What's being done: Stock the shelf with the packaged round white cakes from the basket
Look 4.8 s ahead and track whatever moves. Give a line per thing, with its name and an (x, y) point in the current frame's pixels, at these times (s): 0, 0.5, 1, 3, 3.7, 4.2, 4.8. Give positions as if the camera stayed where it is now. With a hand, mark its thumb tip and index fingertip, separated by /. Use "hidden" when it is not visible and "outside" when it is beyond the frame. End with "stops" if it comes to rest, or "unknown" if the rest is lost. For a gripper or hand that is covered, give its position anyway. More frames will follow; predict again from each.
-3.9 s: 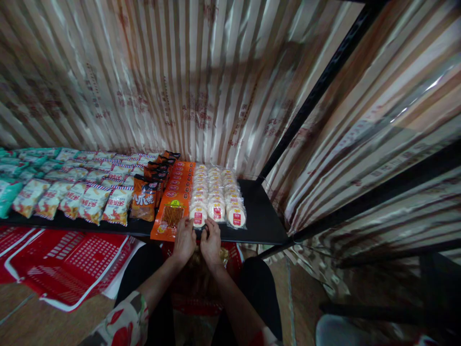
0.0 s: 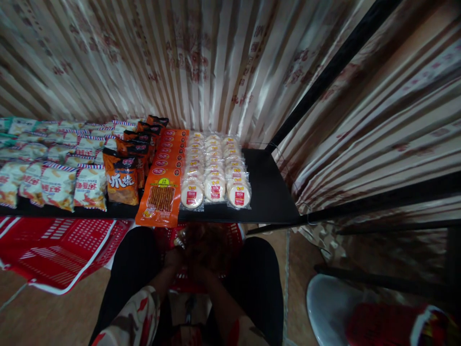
packaged round white cake with red label: hidden hidden hidden (196, 251) (193, 261) (197, 262) (204, 254)

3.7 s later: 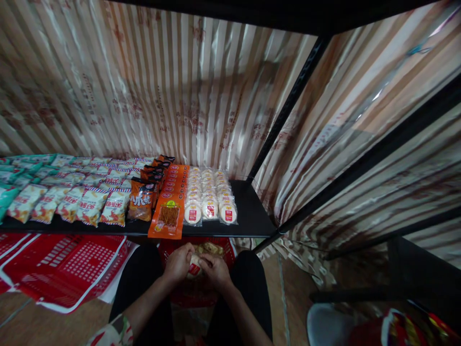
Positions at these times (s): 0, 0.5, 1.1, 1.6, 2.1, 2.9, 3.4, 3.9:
packaged round white cake with red label: (194, 265) (199, 264) (203, 256) (207, 248) (210, 234) (211, 220) (212, 218) (211, 216)
left hand: (189, 253)/(193, 256) (197, 250)/(201, 251) (196, 247)/(197, 246) (199, 246)/(200, 246) (203, 231)/(204, 229) (205, 218)/(206, 217) stops
right hand: (200, 261)/(196, 258) (201, 259)/(196, 257) (211, 251)/(206, 246) (216, 245)/(211, 241) (220, 234)/(218, 230) (221, 221)/(220, 217) (220, 224)/(222, 215) (217, 228)/(217, 218)

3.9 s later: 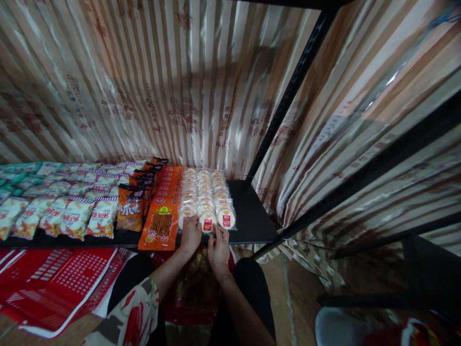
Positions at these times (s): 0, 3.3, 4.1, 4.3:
right hand: (213, 236)/(213, 224) (199, 255)/(199, 254) (204, 265)/(204, 267) (210, 268)/(210, 268)

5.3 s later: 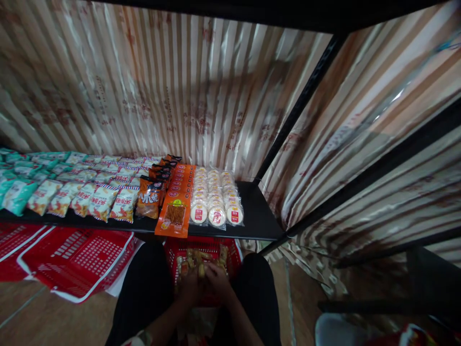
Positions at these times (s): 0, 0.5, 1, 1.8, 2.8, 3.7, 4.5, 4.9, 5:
small yellow-orange snack packet: (202, 271) (201, 274) (205, 269) (208, 264) (217, 248) (230, 249) (243, 245) (249, 232) (251, 230)

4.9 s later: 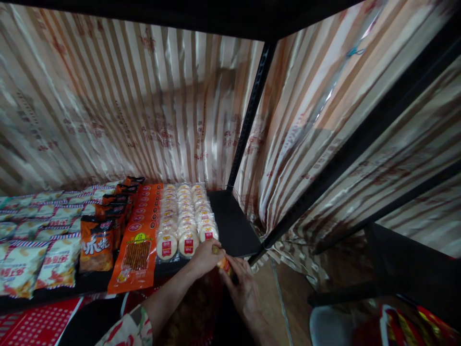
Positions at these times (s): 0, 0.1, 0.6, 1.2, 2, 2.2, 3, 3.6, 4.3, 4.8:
small yellow-orange snack packet: (222, 259) (224, 256) (233, 231) (226, 205) (215, 191) (213, 189) (208, 187) stops
left hand: (224, 251)/(223, 248) (226, 247)/(224, 242) (229, 228)/(230, 222) (222, 210)/(226, 206) (215, 213)/(214, 205) (215, 213)/(214, 204) (216, 214)/(213, 204) (216, 214)/(214, 204) (219, 215)/(226, 207) unknown
right hand: (223, 270)/(224, 256) (225, 265)/(226, 252) (231, 236)/(234, 230) (225, 211)/(229, 209) (214, 194)/(217, 196) (212, 192)/(215, 194) (210, 192)/(211, 184) (210, 193)/(210, 185) (219, 198)/(219, 195) (213, 209)/(211, 205)

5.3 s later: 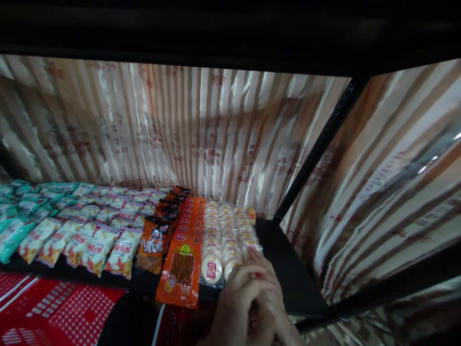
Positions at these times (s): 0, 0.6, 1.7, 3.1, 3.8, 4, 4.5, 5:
left hand: (263, 305)/(270, 290) (204, 292)/(203, 267) (194, 275)/(197, 258) (197, 237)/(197, 231) (194, 242)/(198, 238) (193, 245)/(196, 240) (186, 256)/(188, 244) (106, 262)/(116, 244)

